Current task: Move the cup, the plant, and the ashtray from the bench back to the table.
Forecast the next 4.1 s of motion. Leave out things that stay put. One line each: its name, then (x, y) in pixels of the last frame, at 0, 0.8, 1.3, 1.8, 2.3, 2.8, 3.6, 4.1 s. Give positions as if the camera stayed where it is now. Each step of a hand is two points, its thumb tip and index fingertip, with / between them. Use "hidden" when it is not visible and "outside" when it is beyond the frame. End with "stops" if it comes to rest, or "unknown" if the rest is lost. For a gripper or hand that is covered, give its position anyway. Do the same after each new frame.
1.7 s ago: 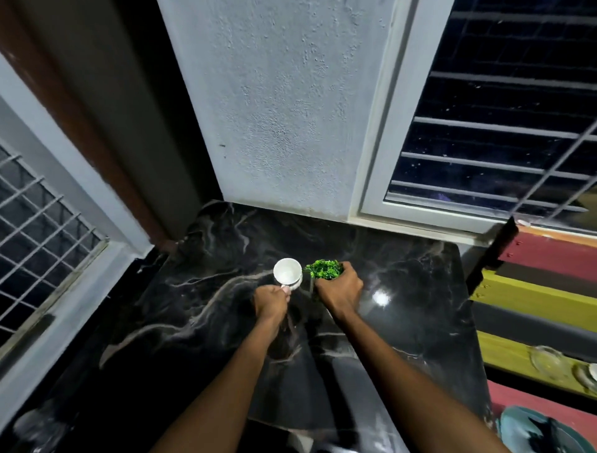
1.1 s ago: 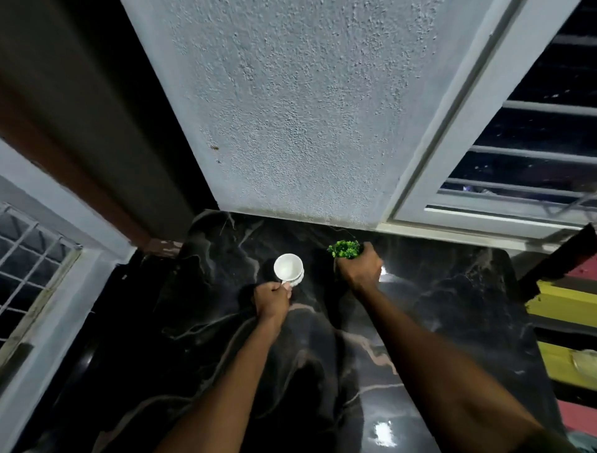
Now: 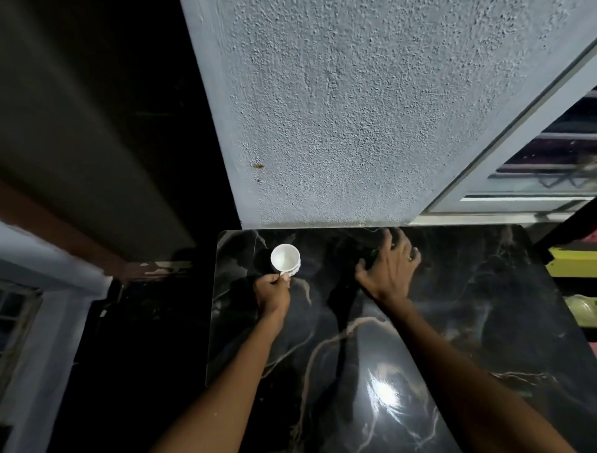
white cup: (285, 260) (248, 269) stops
left hand: (286, 277)/(291, 280) (253, 284)/(257, 291) (245, 310)/(242, 303) (344, 375)/(340, 336) outside outside outside (592, 317)/(567, 308)
right hand: (359, 264)/(383, 234) (258, 291)/(259, 267) (259, 309)/(270, 282) (351, 372)/(355, 343) outside outside outside outside

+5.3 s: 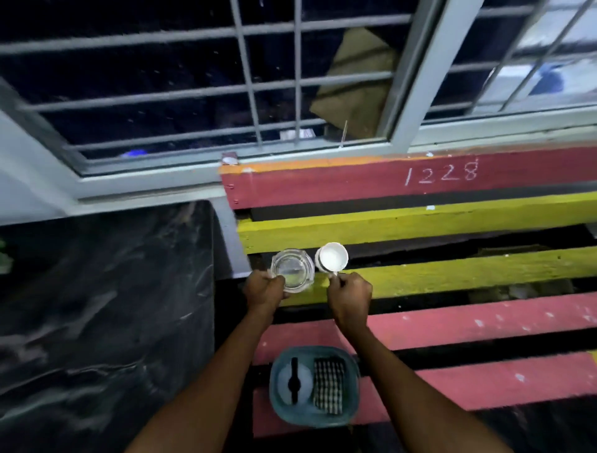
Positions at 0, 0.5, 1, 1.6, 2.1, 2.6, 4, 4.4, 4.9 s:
white cup: (332, 258) (119, 292) outside outside outside outside outside stops
clear glass ashtray: (292, 270) (50, 360) outside outside outside outside outside (51, 294) (139, 245)
left hand: (281, 280)/(276, 280) (18, 386)/(4, 396) outside outside outside outside outside (26, 315)/(33, 307) (59, 311)/(69, 297)
right hand: (334, 278)/(334, 293) (100, 334)/(110, 337) outside outside outside outside outside (59, 302)/(61, 305) (145, 247)/(158, 253)

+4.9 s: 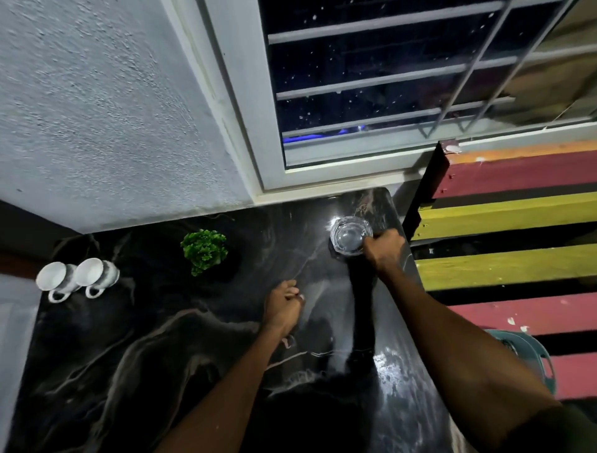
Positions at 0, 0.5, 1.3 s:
right hand: (368, 238)/(371, 242) (365, 230)/(366, 233) (348, 250)/(370, 229)

